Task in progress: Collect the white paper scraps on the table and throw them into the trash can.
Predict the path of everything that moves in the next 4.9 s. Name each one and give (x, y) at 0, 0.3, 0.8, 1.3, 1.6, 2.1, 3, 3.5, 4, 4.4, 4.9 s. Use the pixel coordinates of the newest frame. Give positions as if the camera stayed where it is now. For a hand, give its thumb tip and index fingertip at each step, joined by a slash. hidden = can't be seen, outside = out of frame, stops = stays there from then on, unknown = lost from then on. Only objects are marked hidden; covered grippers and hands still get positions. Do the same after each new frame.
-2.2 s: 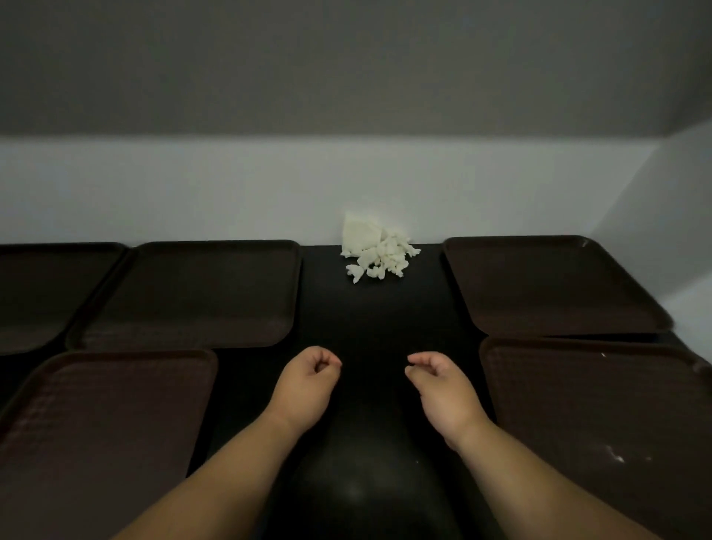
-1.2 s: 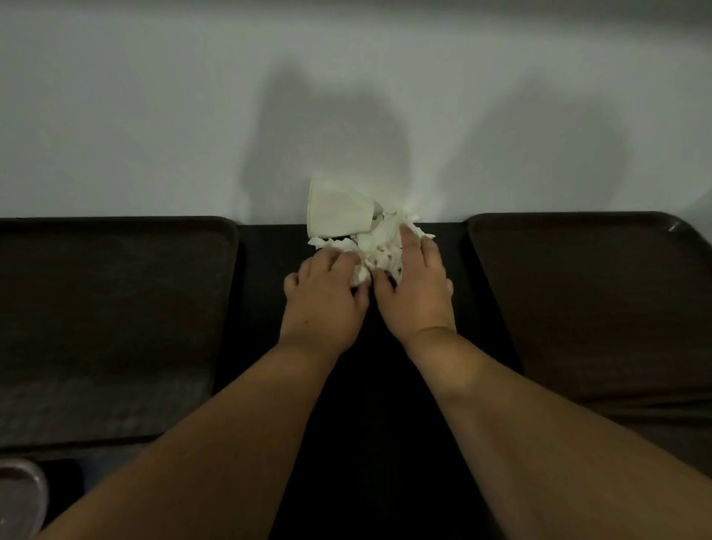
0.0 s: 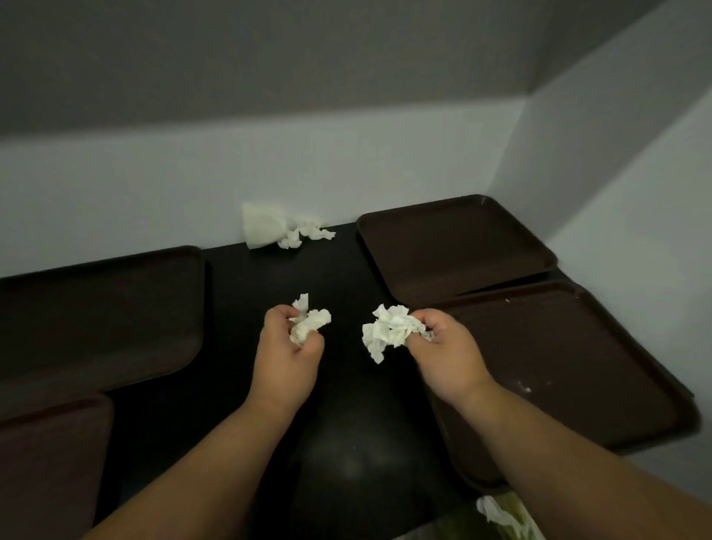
large wad of white paper scraps: (392, 330) (549, 344) outside hidden hidden hidden hidden hidden hidden hidden hidden
small wad of white paper: (310, 323) (440, 314) outside (710, 508) (686, 525) hidden hidden hidden hidden hidden hidden
long twisted white paper scrap: (300, 305) (316, 354) (316, 354) (316, 354) (316, 354) (316, 354) (316, 354) (300, 287) (305, 294) (300, 290) (393, 341)
bunch of crumpled white paper scraps: (306, 233) (306, 233) (306, 233) (306, 233) (306, 233) (306, 233) (306, 233) (306, 233) (296, 238) (309, 261) (364, 389)
left hand: (312, 333)/(300, 313) (435, 326)/(441, 317) outside (705, 518)/(700, 499) outside/(672, 488) outside (350, 390)/(319, 332) (296, 295)/(289, 292) (291, 292)/(291, 288) (298, 285)/(293, 298) (293, 313)/(293, 300)
right hand: (403, 333)/(398, 329) (548, 344)/(549, 343) outside outside outside outside (337, 348)/(341, 327) (304, 267)/(325, 240) (288, 239)/(295, 233) (306, 264)/(307, 258) (364, 401)/(358, 386)

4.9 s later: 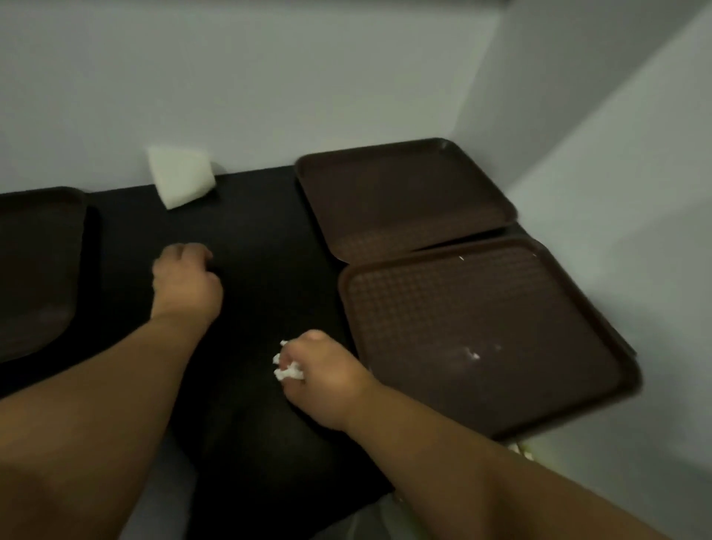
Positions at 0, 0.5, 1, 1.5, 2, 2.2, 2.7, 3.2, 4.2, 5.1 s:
long twisted white paper scrap: (330, 306) (465, 379) (636, 472) hidden hidden hidden hidden hidden hidden hidden
bunch of crumpled white paper scraps: (288, 365) (550, 383) (632, 465) hidden hidden hidden hidden hidden hidden hidden
flattened white paper cup: (180, 175) (180, 175) (180, 175) (180, 175) (180, 175) (180, 175) (180, 175) (180, 175) (301, 305) (541, 525)
left hand: (203, 275)/(205, 258) (425, 318)/(436, 340) (650, 486)/(676, 478) (606, 492)/(590, 439) (671, 490)/(664, 470) (549, 388)/(560, 378) (225, 350)/(190, 313) (191, 213)/(139, 188) (278, 327)/(281, 313) (601, 411)/(608, 373)
right hand: (286, 381)/(280, 362) (540, 397)/(544, 365) (631, 469)/(635, 457) (667, 498)/(664, 489) (646, 422)/(643, 413) (571, 357)/(567, 347) (241, 346)/(252, 300) (228, 266)/(251, 228) (311, 305)/(317, 282) (632, 475)/(630, 468)

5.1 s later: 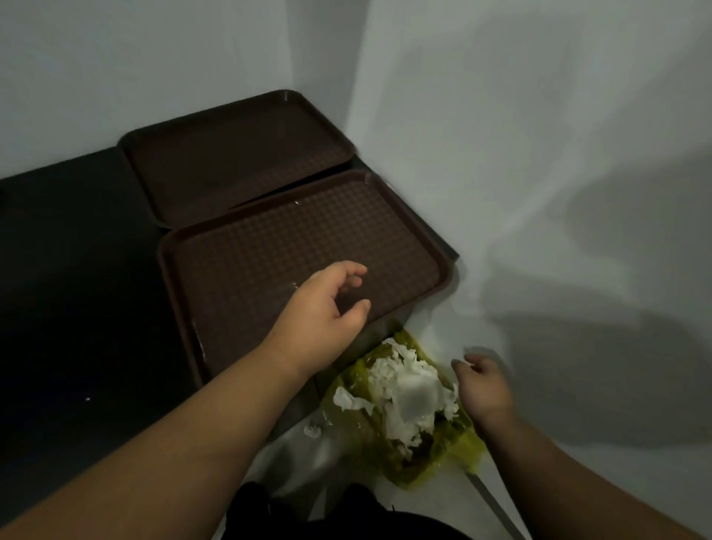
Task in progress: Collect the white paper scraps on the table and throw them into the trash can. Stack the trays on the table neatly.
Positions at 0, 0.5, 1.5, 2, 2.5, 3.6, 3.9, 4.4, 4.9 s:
tiny crumpled white paper scrap: outside outside outside outside outside (455, 282) (473, 354) hidden hidden
left hand: (367, 303)/(368, 269) (322, 290)/(320, 258) outside outside outside (387, 265)/(392, 235) (413, 291)/(425, 271) (360, 293)/(368, 266) outside
right hand: (455, 357)/(464, 352) (389, 258)/(386, 249) (36, 276)/(52, 242) (21, 230)/(39, 195) (7, 233)/(38, 198) (452, 284)/(450, 274) (477, 357)/(476, 350) (468, 318)/(462, 316) (27, 215)/outside

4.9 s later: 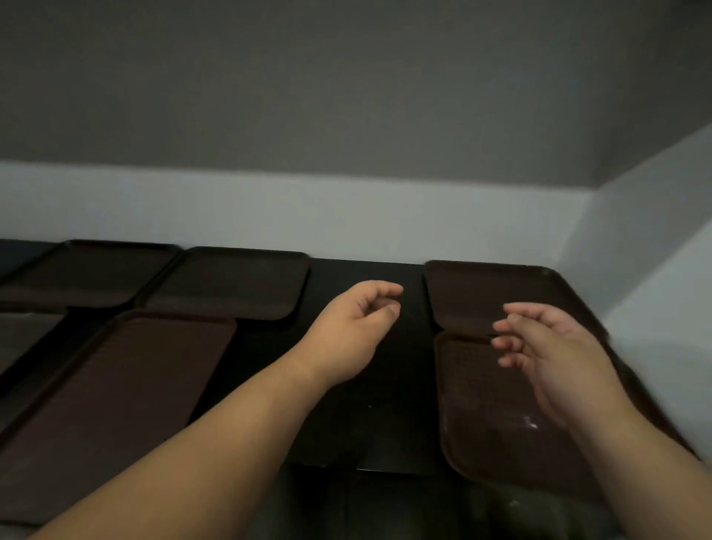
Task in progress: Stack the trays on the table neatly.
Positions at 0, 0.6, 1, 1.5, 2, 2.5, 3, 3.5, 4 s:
reddish-brown plastic tray: (117, 406) (117, 406) (161, 439) (250, 457) (312, 441) (322, 419) (321, 408) (329, 405) (332, 400)
left hand: (395, 305)/(403, 286) (169, 402)/(168, 386) (218, 402)/(224, 387) (244, 405)/(242, 380) (271, 417)/(257, 372) (292, 409)/(273, 363) (296, 399)/(272, 359) (268, 399)/(255, 357) (264, 397)/(250, 361)
right hand: (510, 320)/(503, 308) (239, 363)/(239, 357) (207, 441)/(221, 429) (317, 410)/(313, 402) (338, 393)/(356, 358) (351, 397)/(366, 364) (356, 380)/(365, 349) (361, 392)/(372, 361) (370, 390)/(382, 359)

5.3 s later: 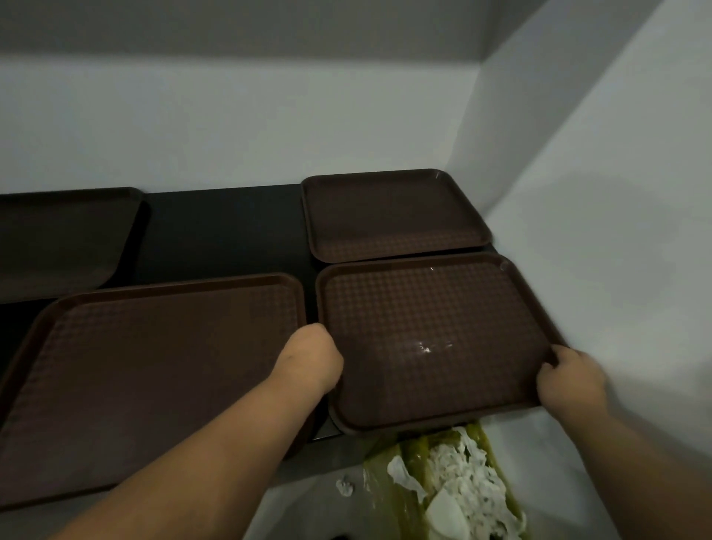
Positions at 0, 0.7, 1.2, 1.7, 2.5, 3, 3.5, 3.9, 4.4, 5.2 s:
reddish-brown plastic tray: (150, 379) (150, 379) (150, 379) (150, 379) (170, 434) (182, 468) (191, 433) (193, 421) (183, 425) hidden
glossy brown checkered tray: (436, 340) (420, 322) (286, 320) (166, 358) (179, 374) (222, 361) (225, 340) (225, 334) (219, 332) (221, 341)
left hand: (328, 349)/(330, 358) (292, 319)/(299, 308) (106, 338)/(136, 319) outside outside (30, 387)/(41, 364) (41, 364)/(43, 343) (39, 355)/(52, 336) (79, 444)/(66, 372) (60, 402)/(25, 361)
right hand: (550, 369)/(559, 353) (564, 348)/(557, 325) (444, 315)/(430, 305) (317, 354)/(307, 339) (310, 385)/(304, 371) (336, 366)/(339, 349) (333, 339)/(339, 322) (329, 333)/(333, 316) (276, 400)/(316, 327) (282, 366)/(320, 314)

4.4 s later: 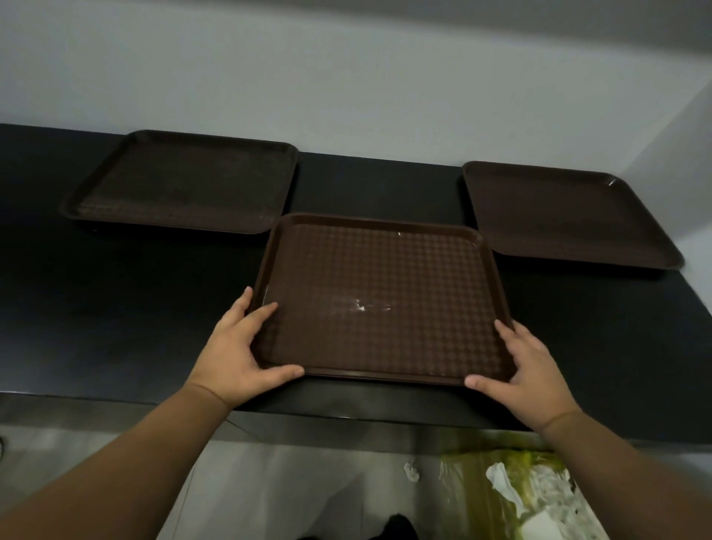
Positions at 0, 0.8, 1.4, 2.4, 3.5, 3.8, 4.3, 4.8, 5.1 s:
dark brown plastic tray: (187, 181) (187, 181) (187, 181) (179, 184) (355, 209) (400, 244) (386, 292) (380, 295) (379, 295)
left hand: (302, 371)/(274, 304) (296, 331)/(249, 286) (205, 263)/(192, 262) (177, 215)/(177, 217) (186, 212)/(190, 209) (241, 258)/(243, 250) (241, 306)/(251, 288) (248, 323)/(252, 310) (307, 345)/(284, 288)
right hand: (466, 381)/(497, 318) (479, 349)/(507, 306) (334, 212)/(348, 203) (275, 183)/(270, 186) (485, 228)/(471, 219) (541, 270)/(521, 258) (524, 319)/(506, 302) (511, 317)/(513, 297) (464, 320)/(496, 277)

